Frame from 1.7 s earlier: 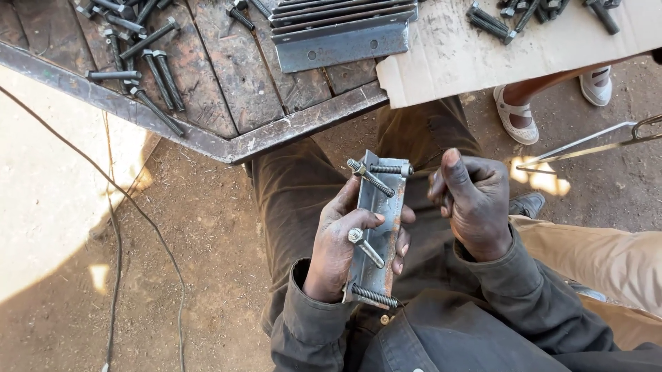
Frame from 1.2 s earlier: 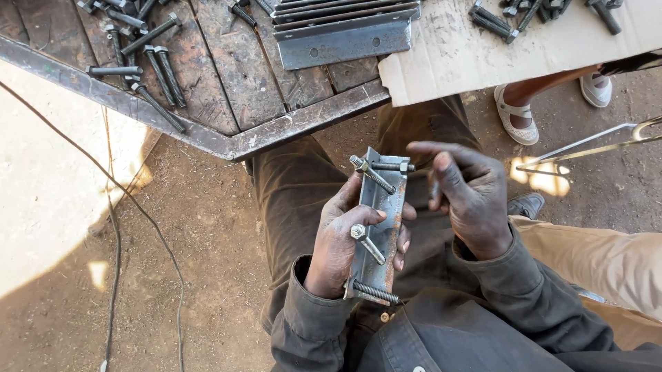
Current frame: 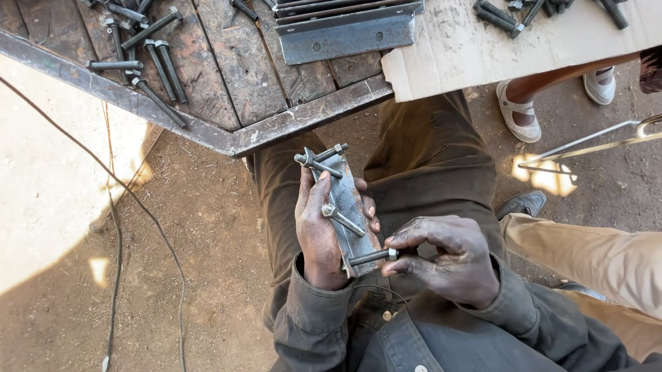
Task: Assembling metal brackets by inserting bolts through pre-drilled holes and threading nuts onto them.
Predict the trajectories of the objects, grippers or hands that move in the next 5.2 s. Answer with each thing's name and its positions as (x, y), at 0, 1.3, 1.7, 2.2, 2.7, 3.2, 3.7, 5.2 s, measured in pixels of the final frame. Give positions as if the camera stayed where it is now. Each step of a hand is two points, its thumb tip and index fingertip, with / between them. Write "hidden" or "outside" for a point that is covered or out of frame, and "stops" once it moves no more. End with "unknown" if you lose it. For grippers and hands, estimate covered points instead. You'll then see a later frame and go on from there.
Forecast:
steel angle bracket with bolts: (344, 215) (340, 214) (346, 214) (347, 213) (346, 211) (351, 213) (348, 197) outside
small hex nut: (392, 253) (381, 246) (383, 247) (386, 247) (383, 248) (376, 255) hidden hidden
left hand: (326, 176)/(328, 161) (320, 175)/(329, 167) (327, 175)/(327, 162) (330, 175)/(314, 152) (330, 176)/(312, 152) (337, 177)/(319, 155) (331, 165)/(314, 147) (342, 163)/(344, 154)
right hand: (383, 277)/(391, 247) (385, 270)/(389, 189) (394, 229)/(394, 208) (378, 248)/(383, 203) (373, 253)/(372, 209) (368, 247)/(373, 206) (365, 217)/(360, 211) (231, 18)/(243, 31)

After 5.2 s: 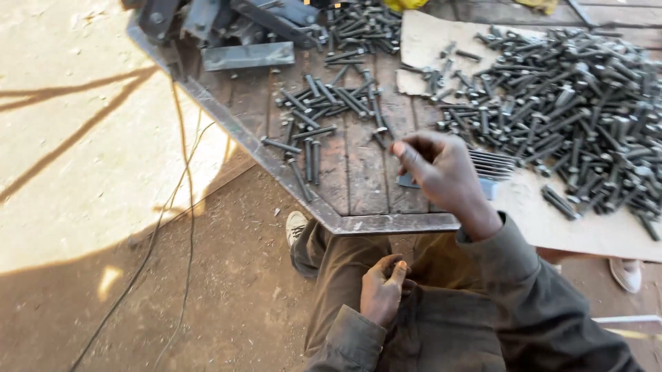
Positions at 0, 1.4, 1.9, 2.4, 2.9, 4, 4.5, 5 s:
steel angle bracket: (484, 189) (477, 185) (474, 181) (449, 244) (491, 278) (424, 255) (329, 272) (326, 270)
hex bolt: hidden hidden (560, 142) (512, 207) (461, 207) (380, 204) (297, 212) (297, 216)
hex bolt: hidden hidden hidden (527, 191) hidden (445, 296) (338, 316) (330, 318)
hex bolt: (317, 162) (317, 162) (317, 162) (317, 162) (317, 162) (317, 162) (317, 162) (346, 169)
hex bolt: (308, 161) (308, 161) (308, 161) (308, 161) (308, 161) (308, 161) (308, 161) (341, 173)
left hand: (403, 263)/(404, 256) (441, 174)/(453, 201) (438, 174)/(442, 180) (403, 216)/(418, 214) (455, 238)/(461, 247) (387, 225)/(397, 246) (303, 236)/(309, 246) (299, 224)/(314, 230)
right hand: (392, 150)/(392, 157) (507, 148)/(517, 116) (569, 130)/(567, 124) (529, 209)/(519, 190) (463, 231)/(464, 210) (458, 307)/(438, 292) (332, 171)/(312, 151) (356, 185)/(362, 165)

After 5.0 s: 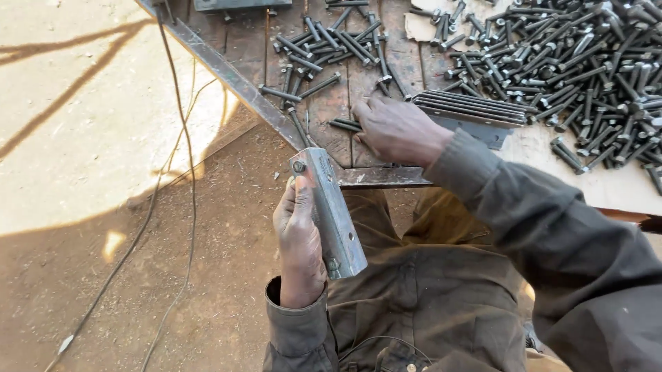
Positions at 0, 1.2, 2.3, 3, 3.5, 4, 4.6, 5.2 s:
steel angle bracket: (330, 213) (417, 238) (421, 244) (421, 243) (420, 238) (413, 237) (409, 237) (407, 239)
hex bolt: (299, 166) (386, 185) (393, 193) (395, 192) (393, 189) (386, 188) stops
hex bolt: (333, 266) (408, 293) (418, 295) (417, 294) (416, 288) (411, 286) (406, 286) (405, 287)
hex bolt: (350, 123) (416, 199) (420, 208) (422, 210) (422, 205) (416, 203) (412, 203) (409, 205)
hex bolt: (344, 127) (491, 201) (441, 268) (441, 269) (440, 262) (433, 260) (429, 259) (427, 261)
left hand: (301, 174)/(316, 181) (421, 212)/(411, 194) (428, 218)/(414, 204) (425, 220)/(417, 207) (424, 215)/(416, 207) (418, 212)/(409, 204) (413, 213)/(405, 204) (415, 215)/(398, 206)
right hand: (359, 141)/(365, 119) (468, 214)/(467, 180) (517, 162)/(510, 155) unknown

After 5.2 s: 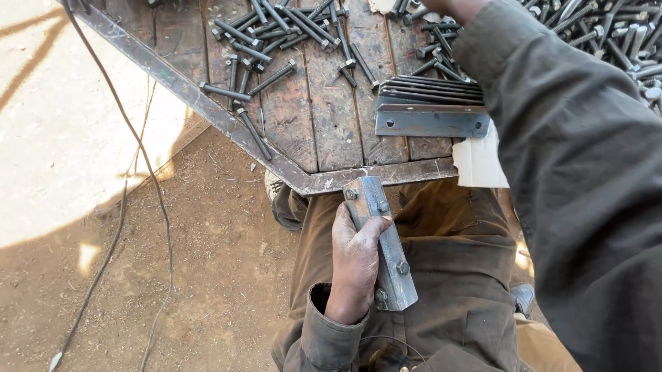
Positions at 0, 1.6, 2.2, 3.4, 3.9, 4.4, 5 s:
steel angle bracket: (381, 244) (353, 241) (381, 268) (413, 290) (416, 288) (414, 290) (424, 295)
hex bolt: (351, 193) (343, 199) hidden hidden (431, 232) (432, 234) (444, 243)
hex bolt: (381, 297) hidden hidden (433, 326) (438, 323) (436, 323) (440, 331)
hex bolt: (382, 206) hidden (385, 243) (415, 271) (416, 267) (416, 271) (428, 279)
hex bolt: (402, 268) hidden (390, 304) (416, 330) (421, 327) (420, 328) (426, 330)
small hex nut: hidden hidden (413, 218) hidden (447, 232) (454, 236) (455, 244)
left hand: (388, 217)/(370, 208) (364, 206)/(354, 212) (349, 213)/(377, 201) (392, 228)/(418, 226) (391, 227)/(417, 225) (391, 228)/(417, 226) (407, 235)/(431, 235)
right hand: (435, 59)/(422, 51) outside (420, 223)/(411, 214) (450, 216)/(435, 221) (451, 230)/(442, 218) (455, 232)/(447, 222) (464, 235)/(446, 253)

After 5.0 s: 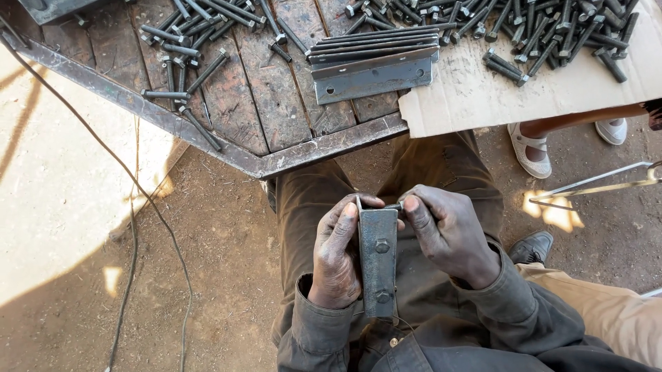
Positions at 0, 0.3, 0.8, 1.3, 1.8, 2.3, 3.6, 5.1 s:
hex bolt: (381, 246) (375, 242) (367, 243) (373, 242) (365, 239) (370, 242) (375, 239) (375, 235)
right hand: (407, 196)/(398, 217) (421, 198)/(396, 199) (409, 200)/(394, 193) (414, 192)/(402, 196) (404, 192)/(397, 212) (399, 207)/(393, 195) (387, 211)/(382, 202) (399, 201)/(400, 205)

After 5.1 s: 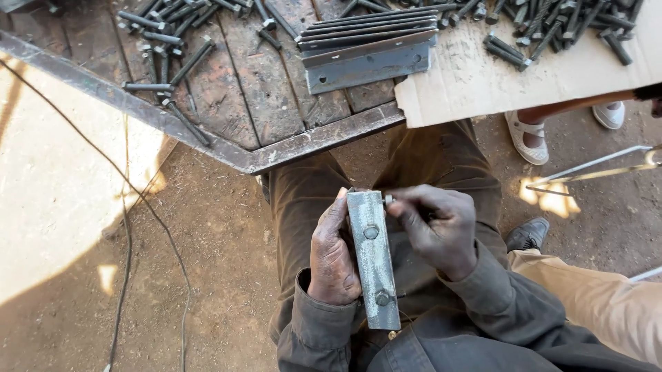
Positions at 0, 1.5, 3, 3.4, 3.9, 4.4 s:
steel angle bracket: (373, 259) (352, 248) (357, 267) (359, 267) (345, 255) (344, 255)
hex bolt: (384, 202) (350, 188) (346, 201) (350, 202) (331, 200) (330, 198)
hex bolt: (370, 231) (356, 213) (375, 219) (376, 220) (355, 215) (355, 214)
hex bolt: (383, 297) (382, 286) (388, 289) (388, 287) (372, 271) (371, 272)
small hex nut: (389, 200) (354, 186) (351, 201) (356, 202) (336, 200) (335, 197)
small hex nut: hidden (407, 192) (393, 213) (391, 214) (369, 213) (371, 212)
left hand: (345, 194)/(368, 194) (330, 193)/(351, 187) (348, 226)/(352, 206) (354, 228)/(365, 202) (336, 215)/(335, 210) (336, 218)/(336, 201)
right hand: (395, 197)/(396, 200) (407, 184)/(393, 176) (420, 190)/(396, 219) (414, 194)/(385, 204) (383, 195)/(366, 214) (386, 192)/(371, 217)

